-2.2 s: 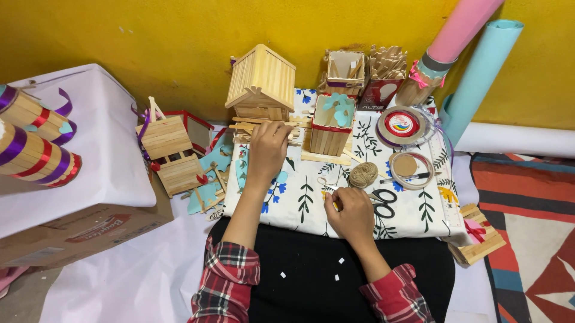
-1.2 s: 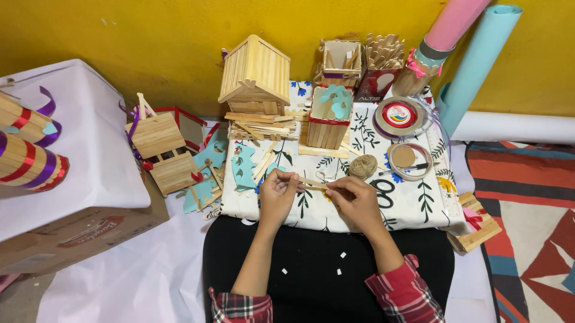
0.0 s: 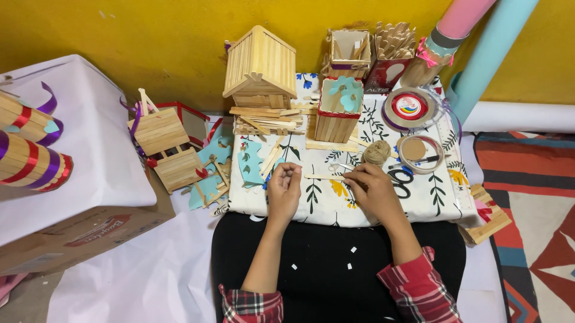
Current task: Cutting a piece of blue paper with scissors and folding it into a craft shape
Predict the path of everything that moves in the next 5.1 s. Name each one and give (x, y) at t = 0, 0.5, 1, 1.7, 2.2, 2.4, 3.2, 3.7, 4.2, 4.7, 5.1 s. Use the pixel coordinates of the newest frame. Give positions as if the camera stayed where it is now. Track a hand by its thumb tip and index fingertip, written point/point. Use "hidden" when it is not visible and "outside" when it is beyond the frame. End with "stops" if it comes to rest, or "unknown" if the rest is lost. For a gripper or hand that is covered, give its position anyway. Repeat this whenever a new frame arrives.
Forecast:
light blue paper roll: (486, 58) (486, 58) (486, 58) (486, 58) (486, 58) (486, 58) (486, 58) (481, 54) (506, 68) (570, 66) (404, 181)
wooden craft stick: (325, 177) (326, 169) (335, 159) (338, 158) (349, 155) stops
left hand: (297, 170)/(301, 169) (320, 184)/(319, 179) (338, 192)/(323, 173) (341, 196)/(331, 178) (293, 172)/(300, 167) (290, 171)/(292, 164) (257, 172)/(258, 165) (259, 166)/(257, 162) (259, 165)/(258, 161) (267, 164)/(268, 161) (267, 167)/(302, 163)
right hand: (348, 182)/(344, 178) (344, 174)/(343, 170) (352, 167)/(349, 165) (342, 171)/(344, 166) (349, 167)/(352, 169) (350, 172)/(360, 190) (451, 141)/(460, 129) (456, 97)/(500, 74) (472, 101)/(495, 85) (522, 136)/outside (423, 184)/(410, 159)

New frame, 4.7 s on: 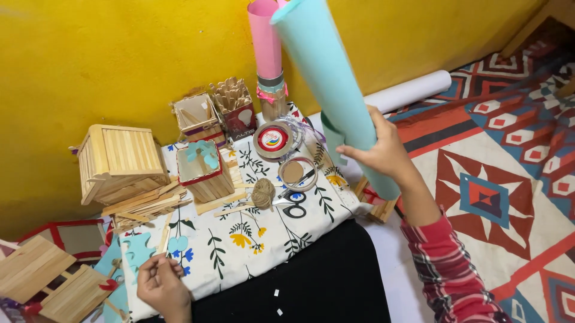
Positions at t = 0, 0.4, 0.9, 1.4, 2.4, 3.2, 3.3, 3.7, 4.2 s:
light blue paper roll: (337, 97) (286, 219) (282, 224) (285, 224) (274, 264) (278, 258) (280, 259) (281, 281) (288, 288)
left hand: (162, 259)/(162, 255) (159, 264)/(201, 239) (199, 272)/(204, 243) (231, 287)/(226, 283) (279, 291)/(268, 276) outside/(286, 297) outside/(290, 308) outside/(248, 304) outside/(242, 320)
right hand: (340, 152)/(353, 109) (303, 214)/(275, 201) (288, 229)/(296, 191) (304, 251)/(300, 240) (299, 269)/(282, 242) (283, 251)/(265, 226) (293, 237)/(271, 215) (293, 265)/(273, 253) (318, 244)/(363, 195)

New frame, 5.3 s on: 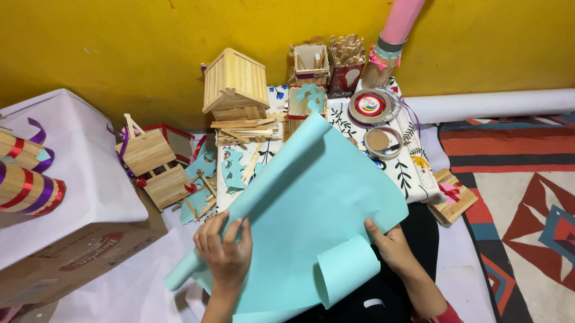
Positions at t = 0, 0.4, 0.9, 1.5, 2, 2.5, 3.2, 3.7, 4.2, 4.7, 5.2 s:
light blue paper roll: (296, 215) (304, 247) (297, 232) (287, 226) (285, 223) (290, 222) (292, 217) (296, 209) (287, 202) (285, 204) (285, 207)
black-handled scissors: (366, 166) (366, 166) (366, 166) (366, 166) (365, 166) (400, 175) (389, 259) (389, 251) (378, 227) (372, 225) (370, 213)
left hand: (241, 218)/(237, 220) (277, 226)/(272, 205) (263, 237)/(277, 209) (283, 220)/(264, 191) (305, 249)/(283, 199) (279, 246)/(283, 199) (293, 223)/(288, 198) (298, 225)/(298, 198) (319, 263)/(297, 204) (302, 228)/(271, 192) (318, 245)/(266, 191)
right hand: (368, 222)/(373, 211) (362, 229)/(362, 215) (369, 240)/(390, 196) (358, 235)/(366, 195) (376, 179)/(376, 167) (417, 187)/(426, 181) (394, 279)/(411, 296) (395, 262)/(425, 290) (383, 250)/(410, 254) (378, 248)/(403, 250) (381, 228)/(400, 232)

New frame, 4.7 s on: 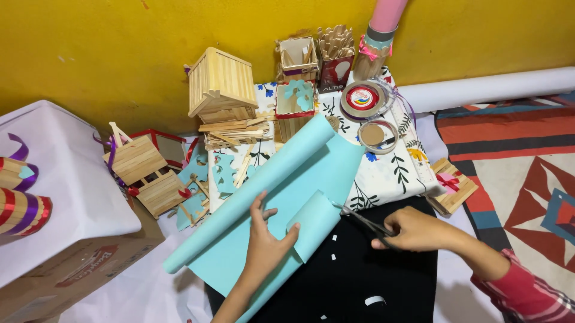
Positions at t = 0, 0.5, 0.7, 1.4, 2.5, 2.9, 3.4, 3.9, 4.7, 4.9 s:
light blue paper roll: (279, 205) (278, 207) (276, 209) (278, 210) (274, 212) (275, 212) (289, 219) (288, 211) (299, 221) (303, 221)
black-handled scissors: (367, 223) (366, 210) (366, 217) (364, 217) (344, 204) (344, 205) (350, 210) (355, 205) (368, 212) (371, 209)
left hand: (297, 228)/(263, 192) (313, 245)/(258, 191) (312, 244)/(259, 191) (312, 248)/(259, 192) (308, 248)/(256, 191) (286, 213)/(259, 187) (266, 198)/(249, 186) (256, 201)/(253, 201) (263, 222)/(264, 203) (265, 230)/(267, 207)
right hand: (375, 244)/(402, 245) (378, 223)/(398, 226) (377, 231)/(395, 238) (373, 233)/(397, 234) (349, 218)/(373, 223) (350, 218)/(370, 224) (360, 226)/(380, 224) (366, 227)/(387, 219) (389, 237)/(398, 219) (390, 232)/(398, 217)

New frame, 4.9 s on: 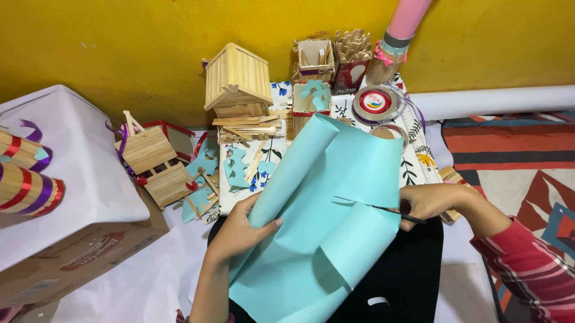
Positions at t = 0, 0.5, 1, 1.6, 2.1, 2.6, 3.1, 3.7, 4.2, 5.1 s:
light blue paper roll: (313, 217) (316, 220) (312, 212) (316, 212) (318, 217) (320, 216) (320, 214) (323, 217) (327, 219) (314, 218)
black-handled scissors: (379, 209) (386, 216) (372, 213) (369, 211) (361, 209) (354, 205) (356, 207) (353, 210) (336, 205) (370, 209)
left hand: (275, 224)/(277, 201) (269, 231)/(272, 209) (265, 223)/(264, 206) (272, 222)/(271, 202) (281, 224)/(281, 200) (281, 223)/(278, 194) (284, 210)/(274, 194) (289, 213)/(278, 201) (297, 218)/(291, 206) (284, 206)/(277, 213)
right hand: (398, 232)/(406, 219) (416, 246)/(391, 225) (399, 231)/(380, 204) (399, 232)/(386, 212) (390, 233)/(375, 208) (394, 228)/(382, 204) (392, 228)/(384, 209) (386, 229)/(380, 211) (378, 222)/(372, 203) (380, 222)/(393, 216)

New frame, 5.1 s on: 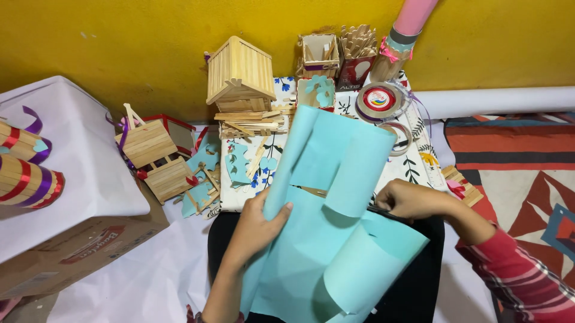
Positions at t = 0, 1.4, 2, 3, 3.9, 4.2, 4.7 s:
light blue paper roll: (319, 215) (274, 253) (256, 208) (249, 203) (253, 198) (254, 195) (258, 195)
black-handled scissors: (374, 208) (325, 189) (319, 168) (408, 207) (406, 212) stops
left hand: (289, 203)/(282, 209) (303, 209)/(307, 170) (320, 274)/(319, 296) (311, 220)/(311, 189) (314, 210)/(308, 182) (320, 212)/(314, 184) (324, 213)/(318, 185)
right hand: (384, 221)/(397, 215) (357, 195)/(342, 169) (328, 187)/(334, 174) (426, 234)/(435, 220) (418, 234)/(439, 226) (403, 226)/(426, 220) (404, 230)/(425, 225)

